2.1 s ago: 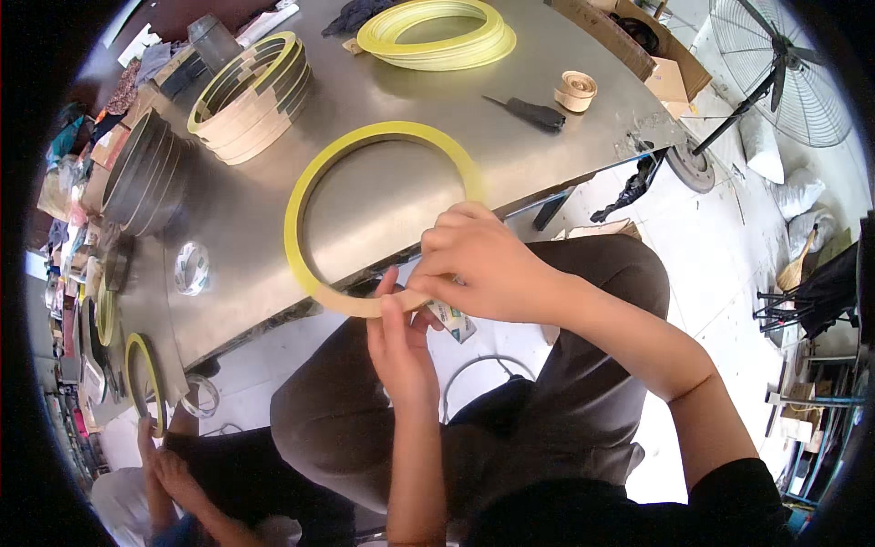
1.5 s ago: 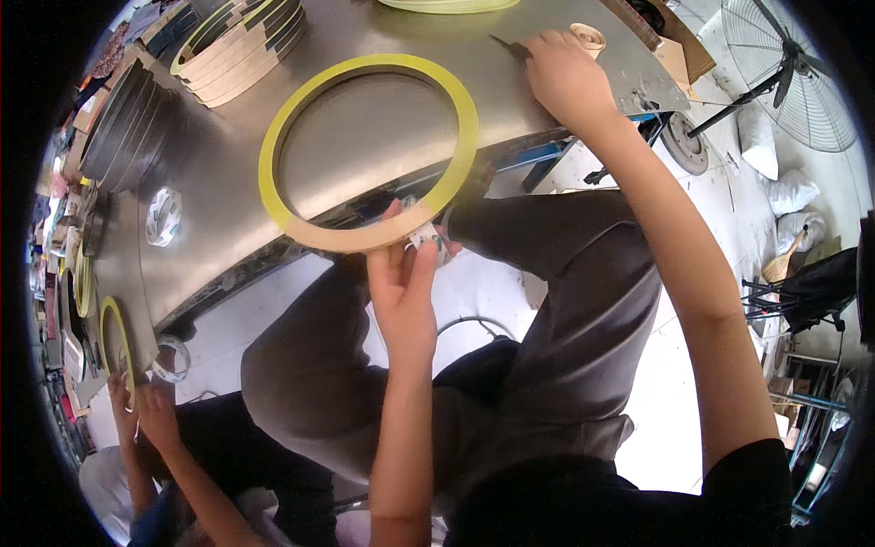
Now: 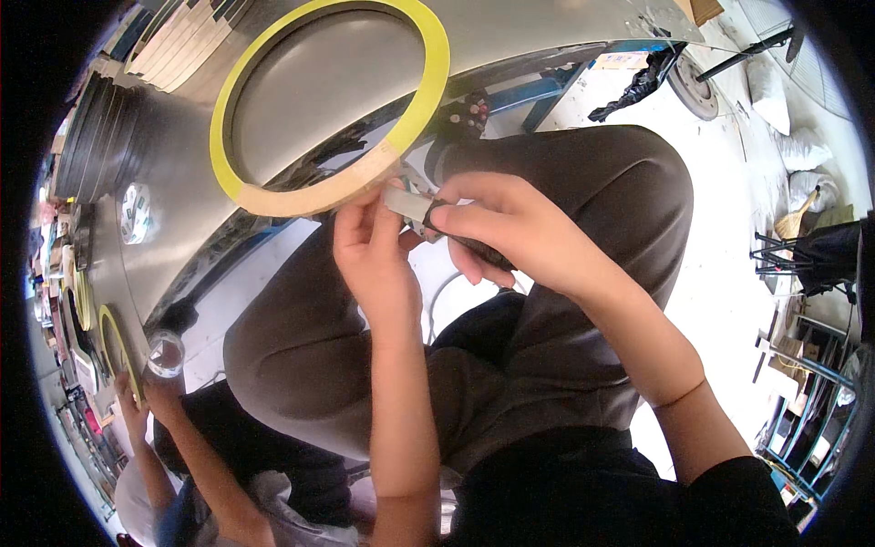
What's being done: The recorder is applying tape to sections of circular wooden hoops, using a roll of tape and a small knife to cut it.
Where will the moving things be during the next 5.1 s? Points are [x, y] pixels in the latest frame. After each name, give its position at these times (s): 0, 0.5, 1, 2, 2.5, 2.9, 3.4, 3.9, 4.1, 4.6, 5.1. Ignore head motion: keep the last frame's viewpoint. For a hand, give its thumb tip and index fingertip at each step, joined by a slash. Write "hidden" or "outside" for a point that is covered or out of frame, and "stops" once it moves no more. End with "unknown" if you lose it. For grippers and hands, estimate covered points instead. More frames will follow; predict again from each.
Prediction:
yellow wooden hoop with taped section: [330, 104] [330, 104] [330, 104] [330, 104] [330, 104] [330, 104] [330, 104] [321, 101] [317, 110] [292, 123] [336, 89]
clear tape roll with white printed core: [421, 208] [420, 209] [438, 253] [461, 271] [494, 151] [543, 47] [542, 0] stops
small black-handled knife: [448, 226] [445, 225] [467, 208] outside stops
left hand: [387, 190]/[387, 176] [386, 195]/[390, 187] [405, 218]/[407, 215] [417, 281]/[398, 265] [457, 203]/[427, 175] [509, 150]/[476, 89] [318, 249]/[275, 222] [281, 251]/[255, 224] [309, 246]/[269, 211] [343, 303]/[313, 276] [444, 146]/[419, 119]
right hand: [437, 214]/[438, 240] [434, 198]/[437, 234] [489, 161]/[423, 176] [458, 350]/[458, 291] [508, 261]/[521, 233] [558, 94]/[568, 81] [523, 56]/[506, 10] [398, 187]/[388, 153] [402, 200]/[391, 161] outside unknown

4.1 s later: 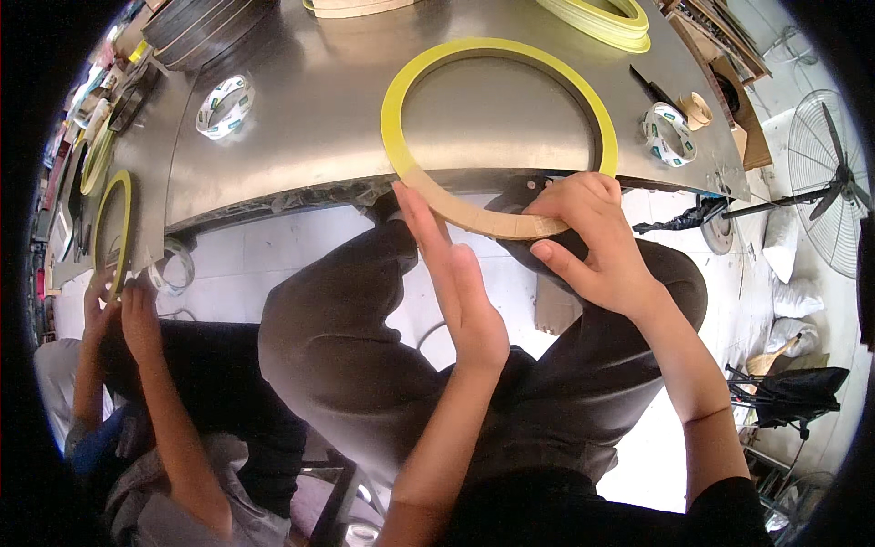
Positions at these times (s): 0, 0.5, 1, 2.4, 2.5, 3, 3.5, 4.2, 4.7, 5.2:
yellow wooden hoop with taped section: [499, 138] [495, 141] [523, 134] [498, 116] [507, 122] [518, 114] [522, 112] stops
brown paper tape roll: [696, 111] [696, 111] [696, 111] [696, 111] [696, 111] [696, 111] [696, 111] [696, 111] [708, 120] [652, 239]
left hand: [456, 247]/[408, 194] [464, 308]/[448, 274] [566, 218]/[564, 190] [463, 230]/[483, 194] [456, 223]/[474, 193] [483, 215]/[498, 181] [497, 220]/[508, 182] [512, 216]/[521, 186] [684, 492]/[717, 461] [626, 291]/[629, 249]
right hand: [535, 246]/[538, 212] [708, 540]/[693, 540] unknown

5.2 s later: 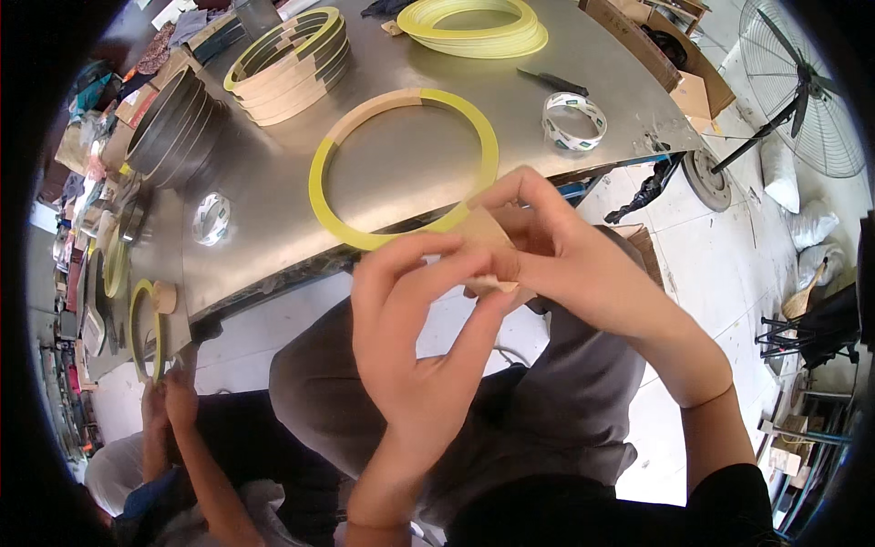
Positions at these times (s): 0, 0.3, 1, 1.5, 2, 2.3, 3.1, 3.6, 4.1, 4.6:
yellow wooden hoop with taped section: [403, 170] [403, 170] [403, 170] [403, 170] [411, 188] [409, 192] stops
brown paper tape roll: [487, 246] [442, 302] [460, 341] [475, 302] [452, 268] [442, 258] [463, 283] [464, 289] [500, 318] [482, 277]
left hand: [496, 296]/[471, 262] [428, 305]/[412, 304] [418, 317]/[435, 314] [445, 298]/[428, 280] [424, 277]/[419, 251] [419, 253]/[398, 226] [449, 266]/[445, 252] [451, 275]/[447, 258] [445, 274]/[450, 261] [452, 281]/[448, 268]
right hand: [479, 253]/[472, 217] [449, 333]/[440, 273] [463, 374]/[451, 317] [482, 329]/[493, 296] [446, 281]/[445, 250] [439, 279]/[435, 239] [433, 300]/[482, 257] [449, 310]/[464, 280] [480, 325]/[488, 294] [458, 272]/[470, 257]

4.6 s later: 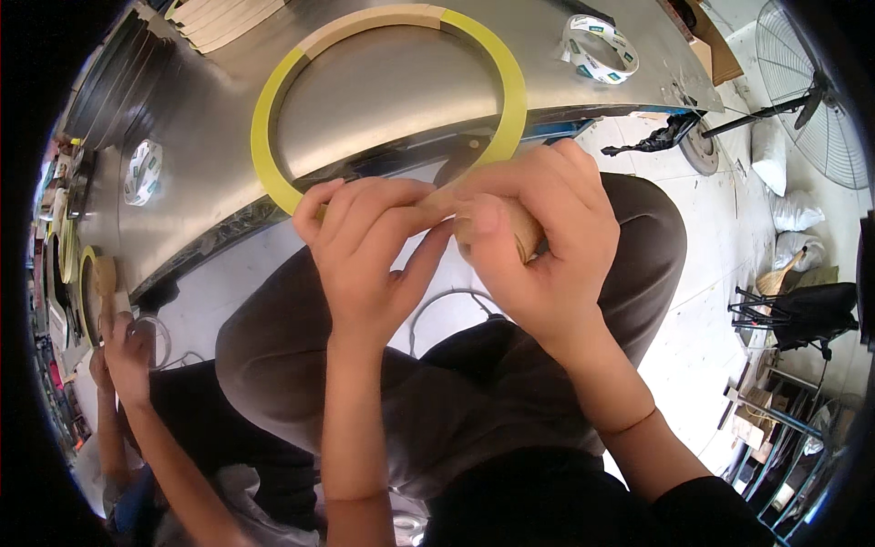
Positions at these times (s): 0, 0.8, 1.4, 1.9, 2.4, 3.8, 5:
brown paper tape roll: [498, 230] [442, 189] [420, 179] [406, 174] [396, 171] [455, 262] [514, 285]
left hand: [440, 227]/[437, 211] [439, 221]/[403, 185] [444, 226]/[404, 194] [407, 267]/[414, 263] [365, 167]/[413, 133] [415, 223]/[438, 184] [435, 216]/[439, 183]
right hand: [456, 219]/[476, 198] [405, 155]/[438, 156] [391, 137]/[417, 150] [411, 128]/[409, 102] [411, 93]/[421, 94] [443, 276]/[453, 241] [475, 270]/[487, 250]

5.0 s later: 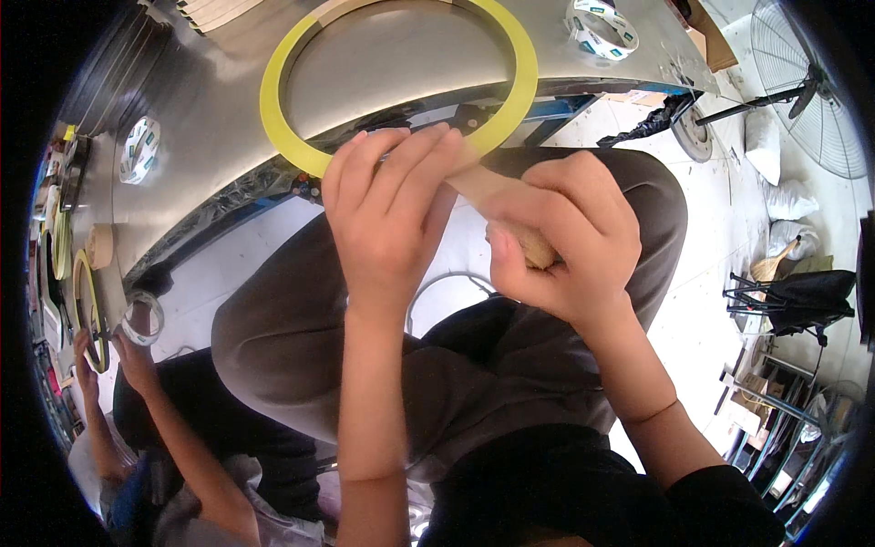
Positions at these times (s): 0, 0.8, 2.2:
brown paper tape roll: [528, 241] [510, 153] hidden
left hand: [442, 181]/[448, 145] [447, 181]/[417, 135] [445, 250]/[412, 232]
right hand: [488, 229]/[501, 204] [453, 116]/[478, 121] [384, 75]/[424, 99]

